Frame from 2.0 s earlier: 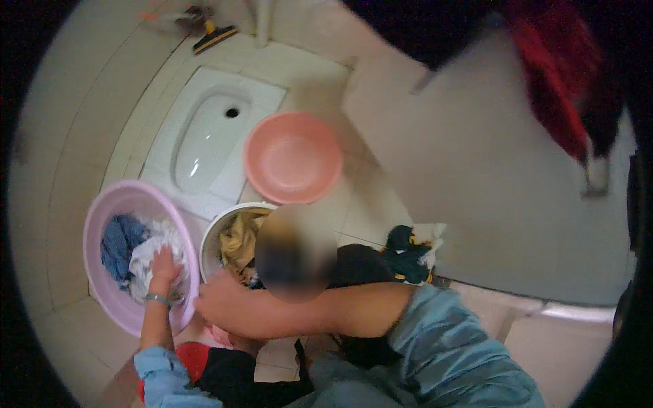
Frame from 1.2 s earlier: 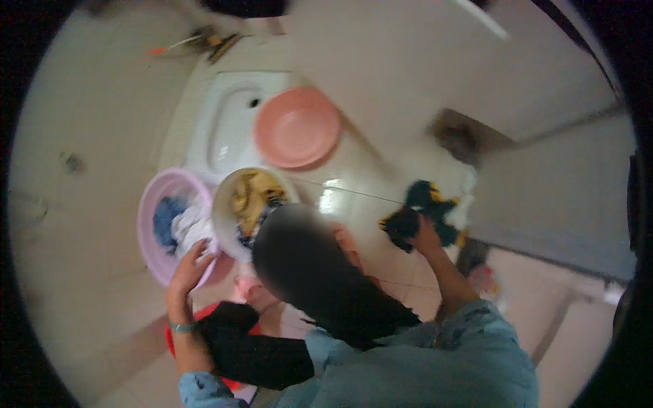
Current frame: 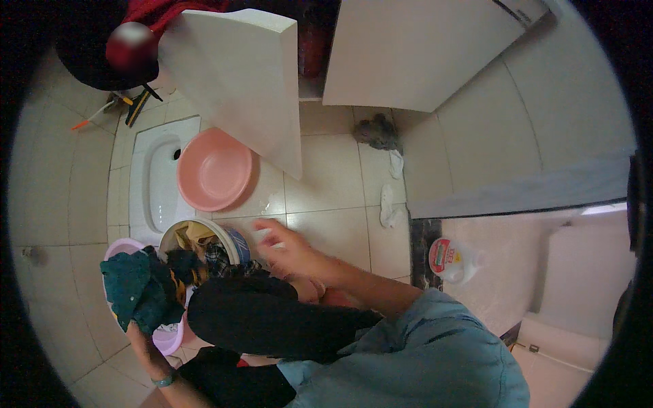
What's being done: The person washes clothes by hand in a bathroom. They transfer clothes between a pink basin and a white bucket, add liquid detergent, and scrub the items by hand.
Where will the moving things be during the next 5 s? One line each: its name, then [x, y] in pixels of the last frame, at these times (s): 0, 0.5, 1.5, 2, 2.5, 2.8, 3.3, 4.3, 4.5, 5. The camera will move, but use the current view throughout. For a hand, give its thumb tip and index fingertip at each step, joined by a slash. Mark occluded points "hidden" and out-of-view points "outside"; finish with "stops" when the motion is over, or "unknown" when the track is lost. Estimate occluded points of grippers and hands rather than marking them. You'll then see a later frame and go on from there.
dark green garment with yellow stripes: [143, 289] [187, 286] [176, 290] [202, 260] [160, 296] [148, 313] [196, 255] [191, 292] [212, 264] [214, 273]
black and white plaid garment: [216, 257] [216, 257] [216, 257] [216, 257] [216, 257] [225, 288] [243, 275] [200, 269] [221, 263] [210, 258]
left hand: [148, 312]/[131, 294] [182, 288]/[165, 270] [151, 332]/[135, 320] [160, 349]/[142, 333] [160, 341]/[141, 327] [158, 337]/[142, 326] [160, 347]/[144, 330] [166, 342]/[147, 326] [169, 350]/[149, 332] [168, 341]/[151, 326]
right hand: [260, 249]/[253, 223] [349, 240]/[350, 232] [215, 284]/[197, 265] [233, 255]/[239, 245] [223, 289]/[226, 265] [216, 282]/[220, 274] [230, 264]/[215, 242] [213, 268]/[204, 245] [234, 272]/[215, 253] [211, 250]/[214, 238]

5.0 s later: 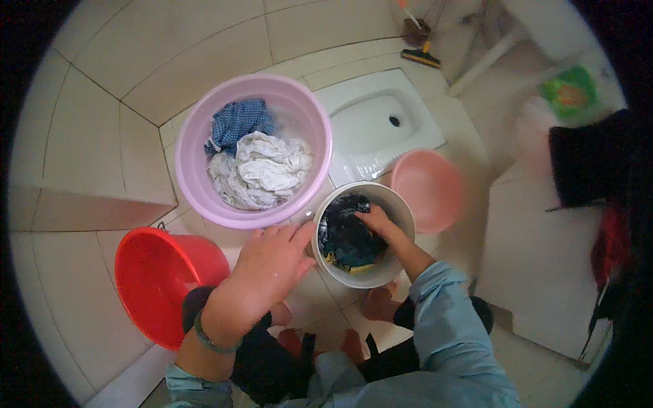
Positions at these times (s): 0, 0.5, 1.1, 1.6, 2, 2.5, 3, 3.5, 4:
dark green garment with yellow stripes: [355, 243] [358, 255] [350, 252] [373, 253] [368, 249] [368, 249] [368, 249] [368, 249] hidden
red garment with white lettering: [612, 245] [612, 245] [612, 245] [612, 245] [612, 245] [612, 245] [611, 217] hidden hidden
large black garment: [592, 161] [592, 161] [592, 161] [592, 161] [592, 161] [614, 124] [619, 130] [621, 188] hidden
black and white plaid garment: [342, 214] [344, 225] [358, 224] [353, 225] [365, 245] stops
left hand: [307, 263]/[311, 229] [310, 270]/[314, 235] [310, 263]/[314, 228] [318, 268]/[320, 236] [321, 247]/[324, 219] [509, 275]/[544, 235] unknown
right hand: [354, 216]/[359, 208] [356, 252]/[358, 221] [355, 218]/[363, 209] [369, 263]/[370, 246] [414, 230]/[419, 192] unknown

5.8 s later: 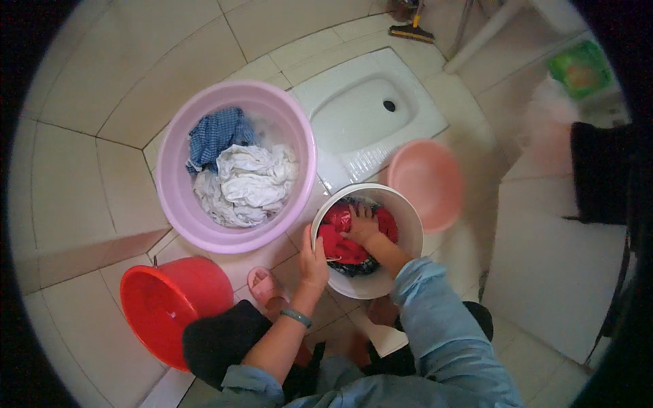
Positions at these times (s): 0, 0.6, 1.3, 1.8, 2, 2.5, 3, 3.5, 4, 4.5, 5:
dark green garment with yellow stripes: hidden hidden hidden hidden hidden hidden hidden [353, 234] [352, 258] [372, 259] [359, 270]
red garment with white lettering: [352, 233] [362, 231] [355, 254] [365, 249] [369, 257] [337, 226] [357, 272] [356, 267] [359, 245] [362, 222] hidden
black and white plaid garment: [355, 267] [355, 267] [343, 216] [366, 202] [376, 211] [356, 260] [352, 242] [340, 256] [331, 239] hidden hidden
mustard yellow garment: [378, 236] [378, 236] [378, 236] [378, 236] [378, 236] [378, 236] [381, 232] [383, 228] stops
right hand: [341, 235]/[352, 204] [356, 220]/[361, 197] [346, 230]/[349, 203] [368, 212]/[368, 204] [368, 228]/[369, 210] [351, 226]/[353, 204] [355, 225]/[359, 215] [375, 272]/[368, 250] [343, 230]/[345, 215] [380, 223]/[383, 200] [339, 252]/[334, 218]

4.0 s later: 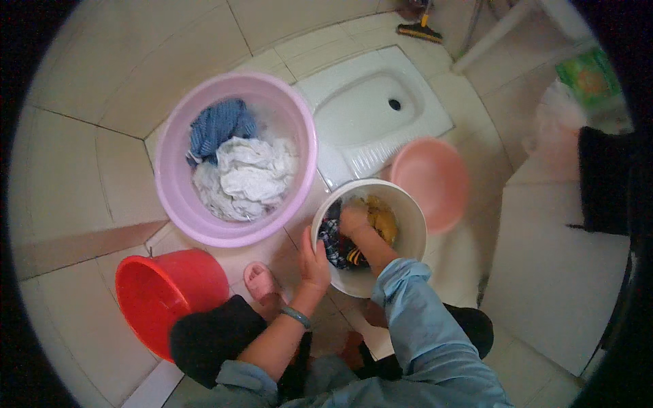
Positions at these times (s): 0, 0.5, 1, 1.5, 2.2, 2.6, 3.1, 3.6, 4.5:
dark green garment with yellow stripes: [352, 255] [373, 254] [359, 266] [362, 256] [382, 232] [372, 257] [408, 279] [517, 208] [432, 200]
red garment with white lettering: [359, 241] [363, 218] hidden hidden [348, 228] [355, 233] [417, 219] [551, 102] [436, 165]
black and white plaid garment: [332, 235] hidden hidden hidden [341, 216] [356, 215] [346, 263] [415, 215] [391, 174]
mustard yellow garment: [381, 219] [381, 219] [381, 219] [381, 219] hidden hidden hidden [415, 245] [396, 205]
left hand: [322, 242]/[311, 226] [325, 233]/[314, 217] [322, 239]/[312, 222] [326, 240]/[314, 223] [327, 240]/[316, 223] [330, 237]/[319, 220] [330, 230]/[325, 217] [328, 225]/[318, 212] [322, 241]/[312, 224]
right hand: [344, 226]/[346, 211] [382, 220]/[386, 197] [339, 248]/[335, 214] [339, 227]/[344, 214] [352, 234]/[352, 223] [366, 238]/[371, 211] [446, 258]/[450, 210] [580, 172]/[582, 129] [447, 181]/[459, 162]

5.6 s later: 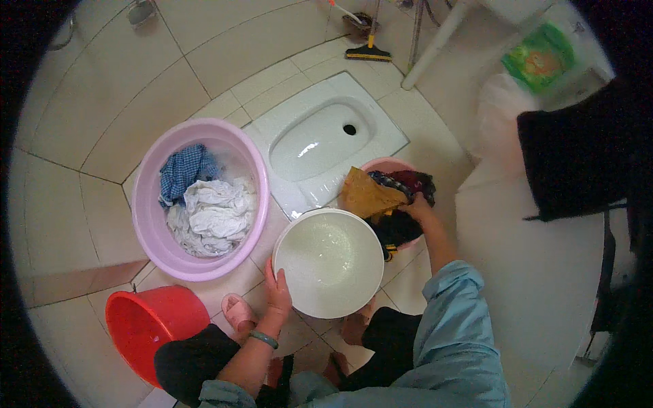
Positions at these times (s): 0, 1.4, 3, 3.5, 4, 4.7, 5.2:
dark green garment with yellow stripes: [396, 224] [400, 207] [393, 207] stops
large black garment: [576, 158] [576, 158] hidden hidden [159, 123] [294, 130] [314, 192]
right hand: [401, 206]/[411, 194] [365, 216]/[362, 213] unknown

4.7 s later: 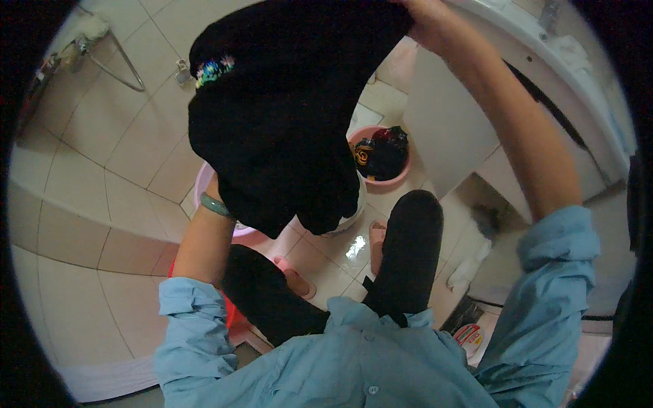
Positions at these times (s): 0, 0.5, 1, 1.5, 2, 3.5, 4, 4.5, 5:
large black garment: [286, 112] [318, 160] [338, 207] [348, 241] [343, 224] [359, 231] [362, 233] [362, 223] [359, 229]
left hand: [258, 137]/[261, 127] [298, 193]/[295, 179] [309, 208]/[293, 203] [302, 233]/[292, 219] [307, 226]/[297, 213] [312, 227]/[304, 212] stops
right hand: outside [337, 101]/[335, 95] [319, 218]/[318, 185] [347, 233]/[352, 217] [329, 201]/[331, 192] [326, 207]/[322, 199] [329, 209]/[326, 200] [349, 236]/[345, 230] [327, 207]/[325, 191]

